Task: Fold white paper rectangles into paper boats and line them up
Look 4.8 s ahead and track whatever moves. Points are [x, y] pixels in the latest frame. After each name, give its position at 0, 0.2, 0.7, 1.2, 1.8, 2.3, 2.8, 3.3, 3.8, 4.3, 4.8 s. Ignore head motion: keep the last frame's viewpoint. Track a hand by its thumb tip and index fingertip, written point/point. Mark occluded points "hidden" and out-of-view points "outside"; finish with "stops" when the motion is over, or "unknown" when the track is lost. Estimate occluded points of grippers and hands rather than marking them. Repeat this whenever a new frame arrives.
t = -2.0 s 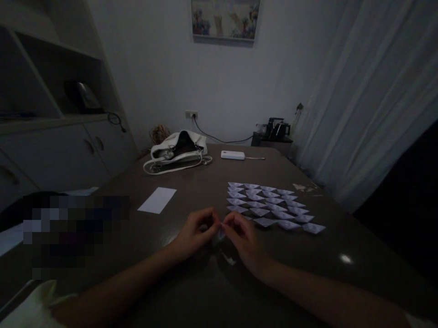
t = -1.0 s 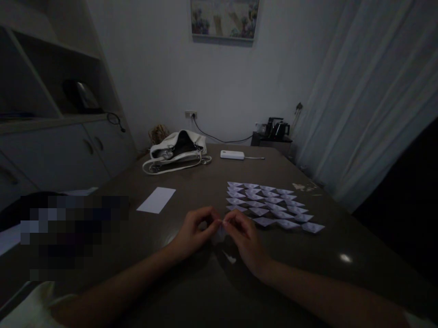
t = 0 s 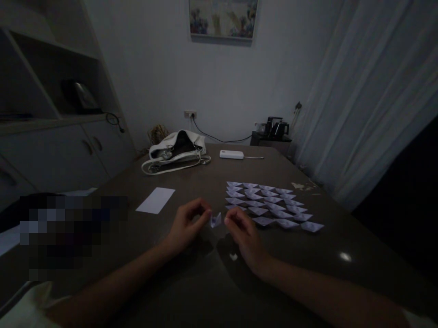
white folded paper boat: [216, 221] [220, 227] [215, 226] [214, 224] [214, 220] [209, 231] [209, 235] [209, 235] [215, 234] [213, 229] [213, 229]
left hand: [214, 212]/[211, 218] [216, 216]/[213, 223] [216, 214]/[214, 218] [214, 208]/[212, 213] [221, 220]/[215, 217] [211, 231]/[207, 229] [208, 250]/[204, 236] [209, 242]/[198, 237] [212, 237]/[198, 233] [214, 238]/[215, 230] [215, 237]/[215, 230]
right hand: [225, 219]/[228, 225] [225, 219]/[225, 220] [221, 220]/[224, 228] [220, 223]/[217, 223] [221, 221]/[223, 224] [212, 233]/[218, 235] [211, 243]/[218, 246] [216, 241]/[219, 245] [214, 237]/[215, 233] [215, 232]/[217, 242] [215, 232]/[217, 242]

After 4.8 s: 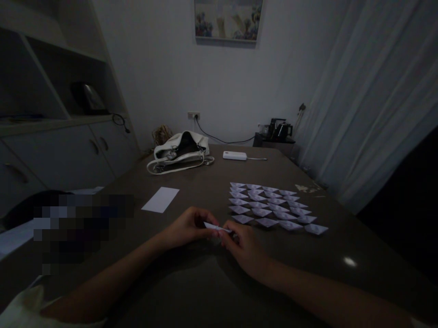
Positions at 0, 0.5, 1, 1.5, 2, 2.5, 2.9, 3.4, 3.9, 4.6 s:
left hand: [219, 236]/[219, 229] [218, 232]/[213, 235] [219, 233]/[217, 233] [219, 233]/[216, 234] [219, 234]/[214, 233] [220, 233]/[217, 239] [219, 232]/[217, 239] [220, 231]/[217, 239] [220, 234]/[218, 240] [220, 231]/[217, 237]

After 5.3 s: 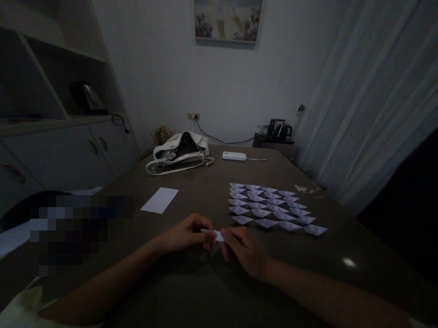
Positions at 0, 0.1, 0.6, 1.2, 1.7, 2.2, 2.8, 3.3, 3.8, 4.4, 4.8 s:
white folded paper boat: [217, 235] [218, 237] [217, 242] [216, 247] [221, 234] [219, 234] [221, 230] [219, 234] [219, 236] [221, 232] [219, 232]
left hand: [219, 237]/[213, 244] [219, 238]/[214, 246] [219, 241]/[214, 249] [220, 243]/[214, 253] [220, 237]/[216, 244] [220, 240]/[214, 244] [220, 236]/[216, 238] [222, 242]/[217, 247] [221, 242]/[214, 247] [221, 235]/[217, 238] [219, 232]/[212, 238]
right hand: [221, 229]/[226, 257] [221, 228]/[226, 258] [222, 229]/[228, 261] [219, 233]/[226, 262] [216, 237]/[220, 255] [213, 237]/[217, 256] [220, 229]/[222, 254] [220, 229]/[221, 256] [218, 232]/[220, 257] [217, 231]/[224, 258] [218, 230]/[217, 253]

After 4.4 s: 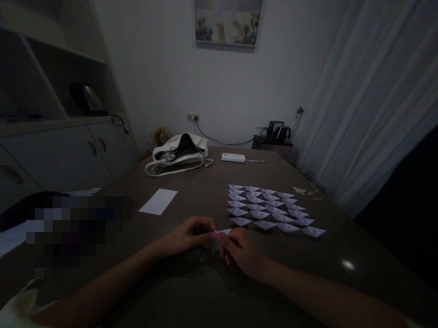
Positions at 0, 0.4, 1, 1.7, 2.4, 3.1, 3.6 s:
left hand: [219, 237]/[216, 240] [218, 234]/[211, 239] [218, 228]/[210, 238] [218, 230]/[210, 241] [218, 231]/[221, 228] [218, 236]/[220, 231] [218, 235]/[220, 231]
right hand: [216, 233]/[223, 260] [217, 232]/[216, 255] [222, 224]/[220, 249] [217, 229]/[221, 248] [215, 234]/[215, 240] [217, 231]/[215, 244] [218, 230]/[216, 244]

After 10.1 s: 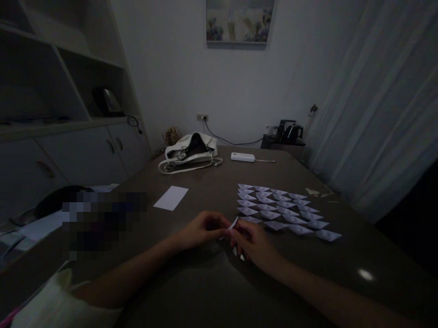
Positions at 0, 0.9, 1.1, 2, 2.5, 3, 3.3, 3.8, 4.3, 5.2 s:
white folded paper boat: [232, 225] [231, 227] [231, 227] [230, 227] [231, 228] [235, 225] [233, 226] [234, 227] [234, 229] [232, 235]

